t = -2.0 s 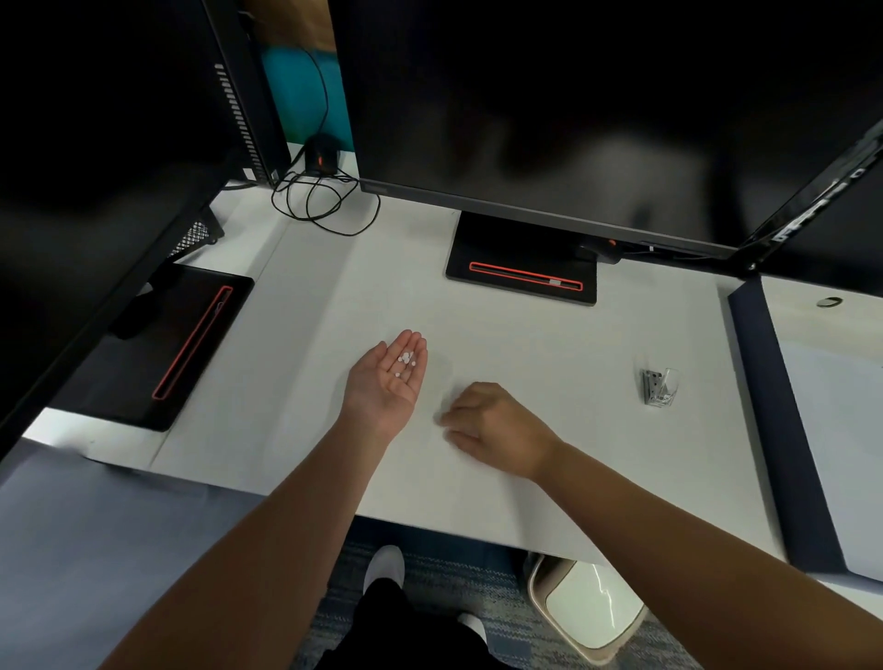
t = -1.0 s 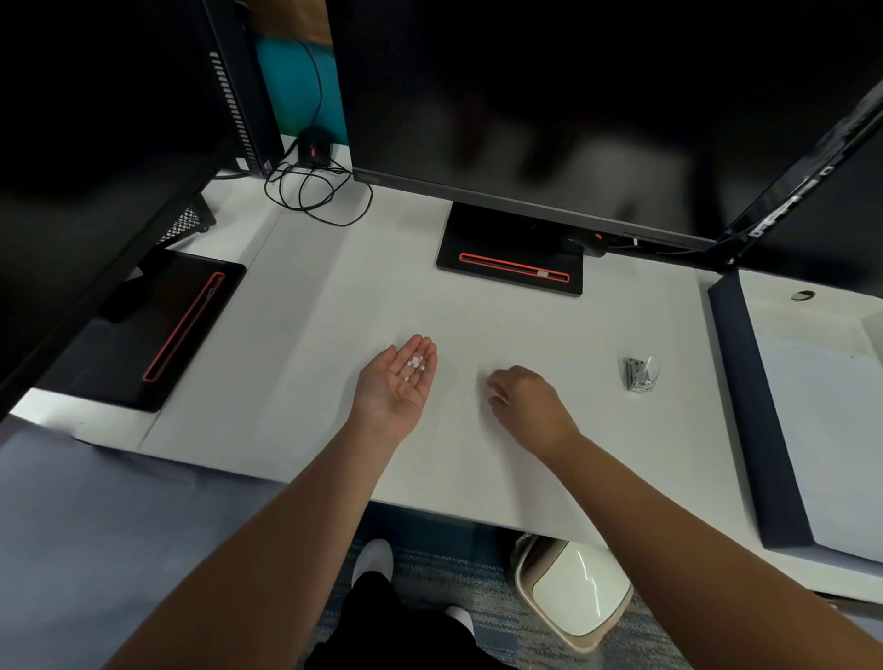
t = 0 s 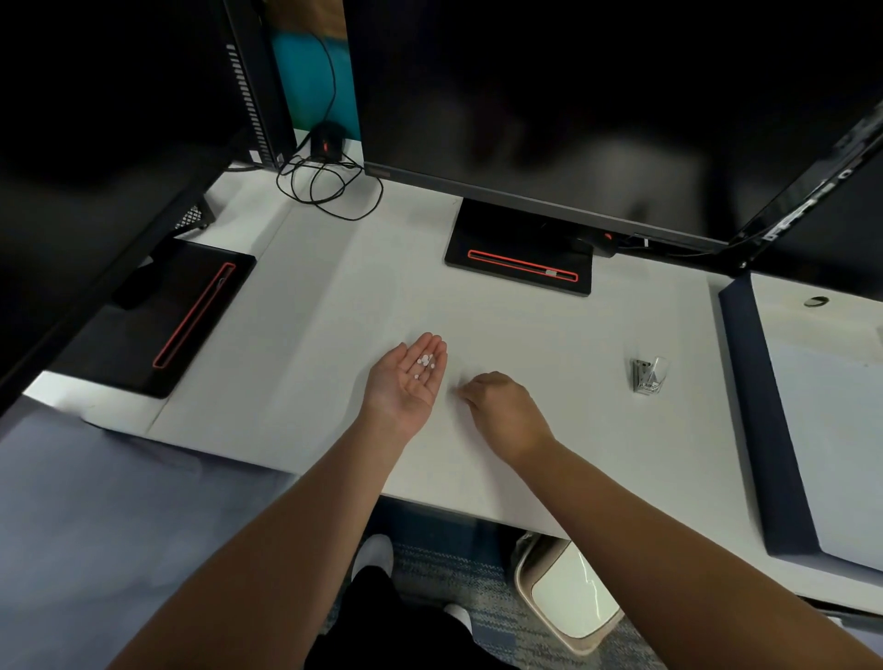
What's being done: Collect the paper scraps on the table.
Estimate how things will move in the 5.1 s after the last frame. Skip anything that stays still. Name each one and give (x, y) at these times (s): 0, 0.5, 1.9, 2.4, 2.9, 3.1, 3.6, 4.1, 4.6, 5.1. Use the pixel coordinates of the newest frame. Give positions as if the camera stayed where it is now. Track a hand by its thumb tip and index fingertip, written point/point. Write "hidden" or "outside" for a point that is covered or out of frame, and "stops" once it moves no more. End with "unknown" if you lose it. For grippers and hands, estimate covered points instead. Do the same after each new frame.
bunch of small white paper scraps: (425, 362) (430, 368) (422, 374) (422, 366) (420, 366) (415, 365) (416, 369) (434, 382) (439, 379) (420, 365)
left hand: (412, 345)/(437, 339) (417, 352)/(441, 347) (413, 355)/(439, 348) (410, 346)/(436, 339) (409, 347)/(436, 339) (405, 346)/(431, 338) (405, 350)/(431, 341) (429, 359)/(457, 351) (431, 356)/(459, 347) (410, 346)/(437, 338)
right hand: (467, 392)/(460, 390) (470, 368)/(456, 369) (506, 366)/(483, 361) (493, 411)/(463, 385) (483, 395)/(473, 397) (478, 406)/(453, 392) (480, 411)/(467, 405) (440, 389)/(435, 388) (454, 383)/(451, 383) (512, 400)/(487, 383)

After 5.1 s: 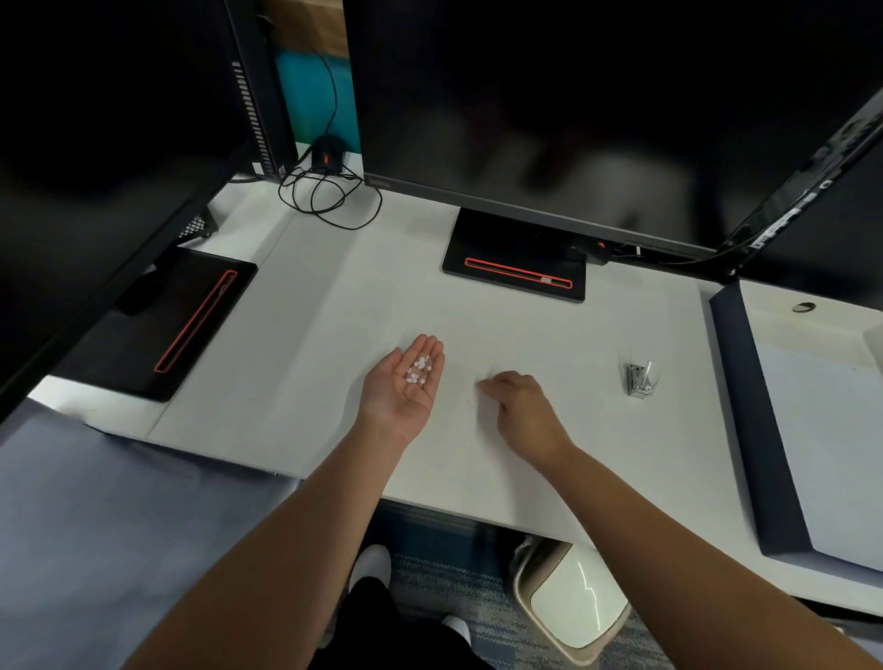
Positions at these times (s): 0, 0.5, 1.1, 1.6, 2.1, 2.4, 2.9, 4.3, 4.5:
bunch of small white paper scraps: (418, 369) (416, 368) (413, 367) (417, 371) (421, 386) (423, 396) (417, 377) (417, 390) (420, 389)
left hand: (408, 350)/(434, 342) (403, 348)/(429, 339) (401, 348)/(426, 339) (407, 351)/(432, 342) (423, 359)/(450, 349) (425, 362)/(453, 351) (409, 350)/(434, 342) (415, 364)/(442, 354) (418, 365)/(445, 355)
right hand: (509, 404)/(484, 387) (503, 414)/(489, 406) (478, 408)/(460, 396) (465, 414)/(465, 416) (433, 392)/(421, 403) (436, 392)/(428, 397) (496, 412)/(495, 425) (428, 389)/(423, 393) (433, 397)/(426, 400)

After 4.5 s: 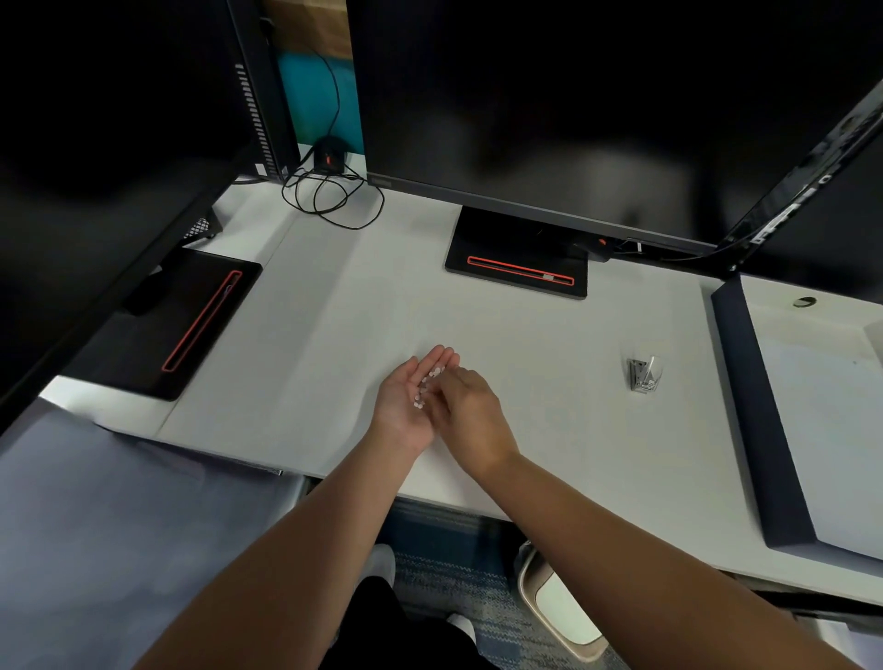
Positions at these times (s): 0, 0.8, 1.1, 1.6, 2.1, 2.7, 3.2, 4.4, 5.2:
bunch of small white paper scraps: (425, 385) (405, 378) (405, 377) (421, 377) (402, 371) (380, 352) (395, 353) (429, 369) (415, 361)
left hand: (423, 361)/(450, 351) (397, 354)/(421, 344) (396, 354)/(421, 342) (413, 357)/(439, 346) (392, 348)/(417, 337) (370, 330)/(392, 318) (386, 331)/(409, 320) (420, 352)/(448, 341) (407, 338)/(430, 326)
right hand: (438, 393)/(432, 396) (507, 428)/(476, 402) (504, 426)/(470, 404) (425, 392)/(410, 390) (470, 373)/(452, 356) (471, 387)/(438, 358) (501, 400)/(466, 394) (437, 383)/(418, 385) (518, 431)/(491, 400)

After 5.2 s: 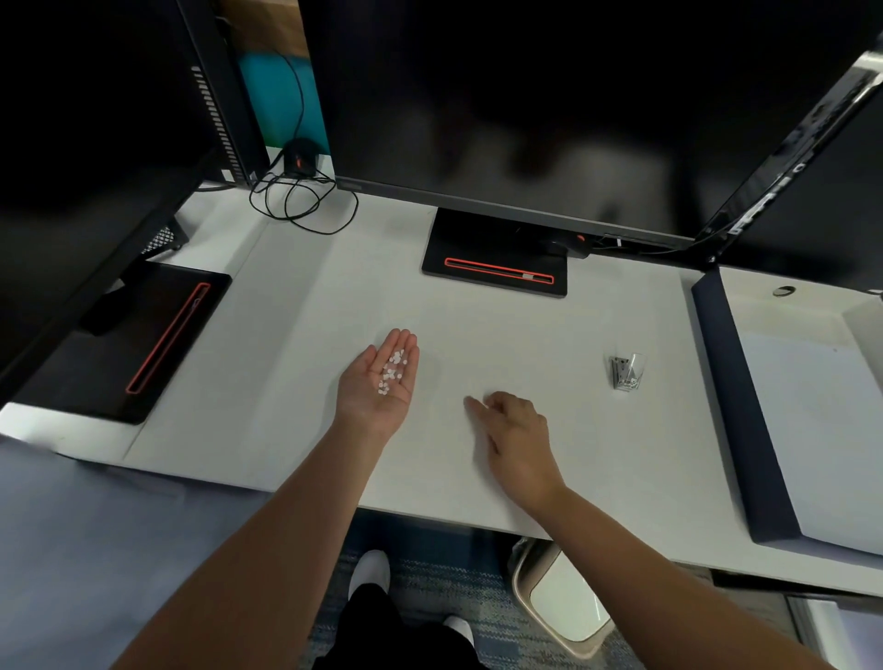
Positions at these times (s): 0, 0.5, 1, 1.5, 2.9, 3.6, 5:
bunch of small white paper scraps: (392, 370) (395, 377) (419, 394) (424, 396) (388, 393) (395, 394) (415, 399)
left hand: (382, 347)/(406, 334) (385, 354)/(409, 341) (407, 369)/(435, 358) (417, 370)/(443, 358) (378, 369)/(401, 354) (385, 369)/(409, 354) (404, 375)/(430, 361)
right hand: (500, 437)/(473, 406) (488, 461)/(467, 411) (455, 409)/(434, 395) (438, 398)/(431, 397) (496, 426)/(466, 413) (509, 461)/(466, 429) (486, 426)/(466, 417)

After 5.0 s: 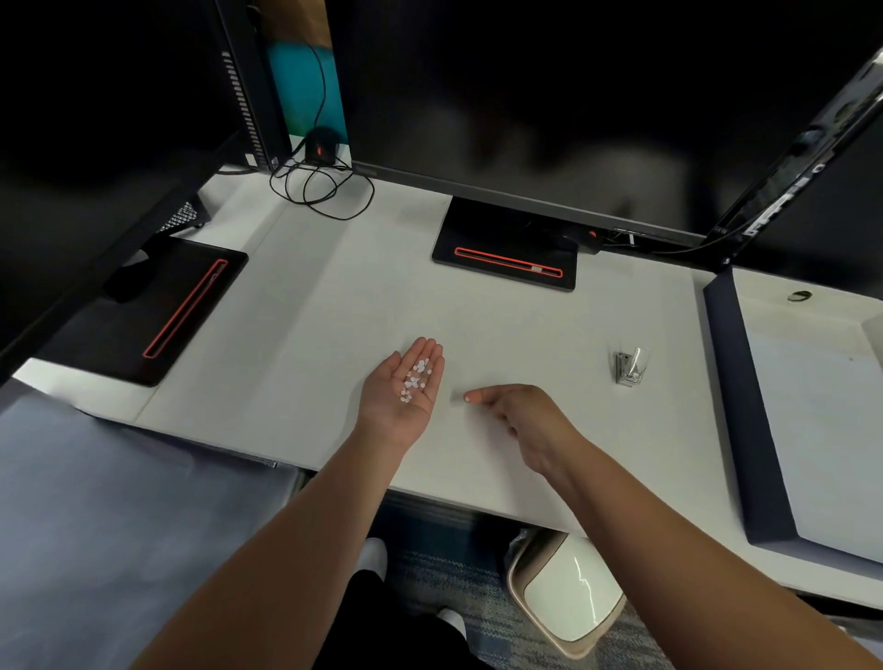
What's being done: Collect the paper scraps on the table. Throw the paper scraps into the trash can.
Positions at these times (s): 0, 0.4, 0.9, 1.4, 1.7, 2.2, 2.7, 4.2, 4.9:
bunch of small white paper scraps: (415, 378) (429, 384) (400, 367) (382, 347) (396, 348) (405, 335) (409, 336) (540, 467) (635, 624)
left hand: (406, 355)/(432, 343) (420, 359)/(448, 349) (391, 343)/(416, 330) (373, 325)/(397, 310) (388, 324)/(412, 313) (402, 310)/(426, 304) (406, 310)/(431, 304) (548, 434)/(578, 444) (657, 595)/(683, 620)
right hand: (483, 408)/(464, 399) (440, 389)/(430, 384) (469, 415)/(477, 381) (438, 418)/(449, 370) (421, 377)/(432, 333) (458, 315)/(480, 285) (411, 349)/(407, 306) (593, 479)/(595, 462) (679, 641)/(679, 623)

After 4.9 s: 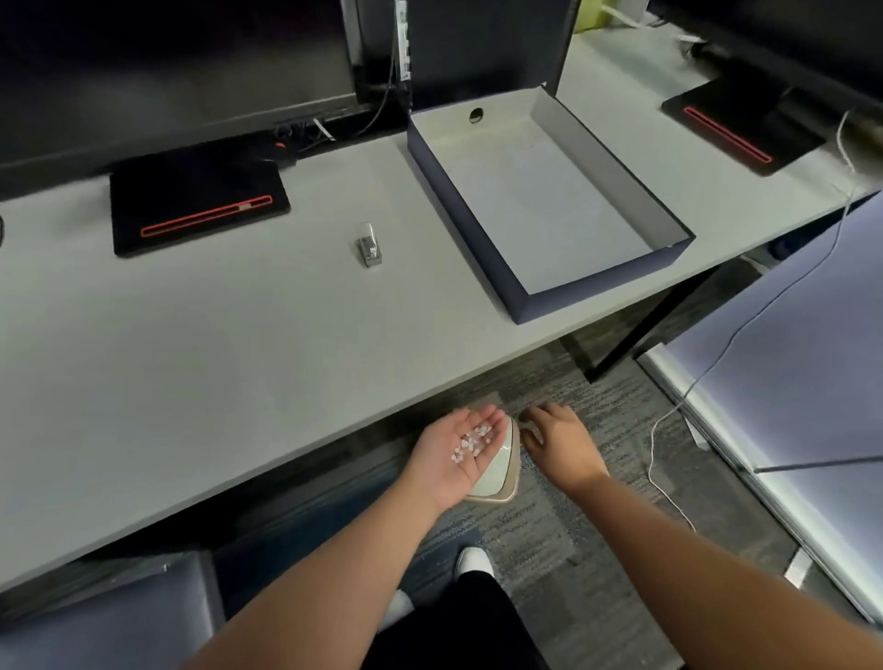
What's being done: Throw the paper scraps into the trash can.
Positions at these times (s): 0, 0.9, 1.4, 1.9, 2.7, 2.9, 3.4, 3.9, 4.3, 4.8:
bunch of small white paper scraps: (472, 442) (454, 460) (454, 464) (473, 472) hidden hidden hidden hidden hidden hidden
cream trash can swing lid: (493, 467) (481, 451) (478, 433) (479, 427) stops
left hand: (477, 410)/(499, 413) (456, 440)/(472, 443) (458, 446)/(473, 449) (468, 455)/(482, 462) (458, 447)/(468, 456) (457, 449)/(473, 453) (456, 446)/(473, 449) stops
right hand: (524, 429)/(521, 417) (502, 465)/(510, 426) (496, 452)/(507, 406) (498, 451)/(506, 406) (499, 450)/(507, 409) (497, 452)/(508, 410) (498, 455)/(503, 435) (485, 479)/(476, 451) (478, 477)/(474, 450) (481, 478)/(479, 464)

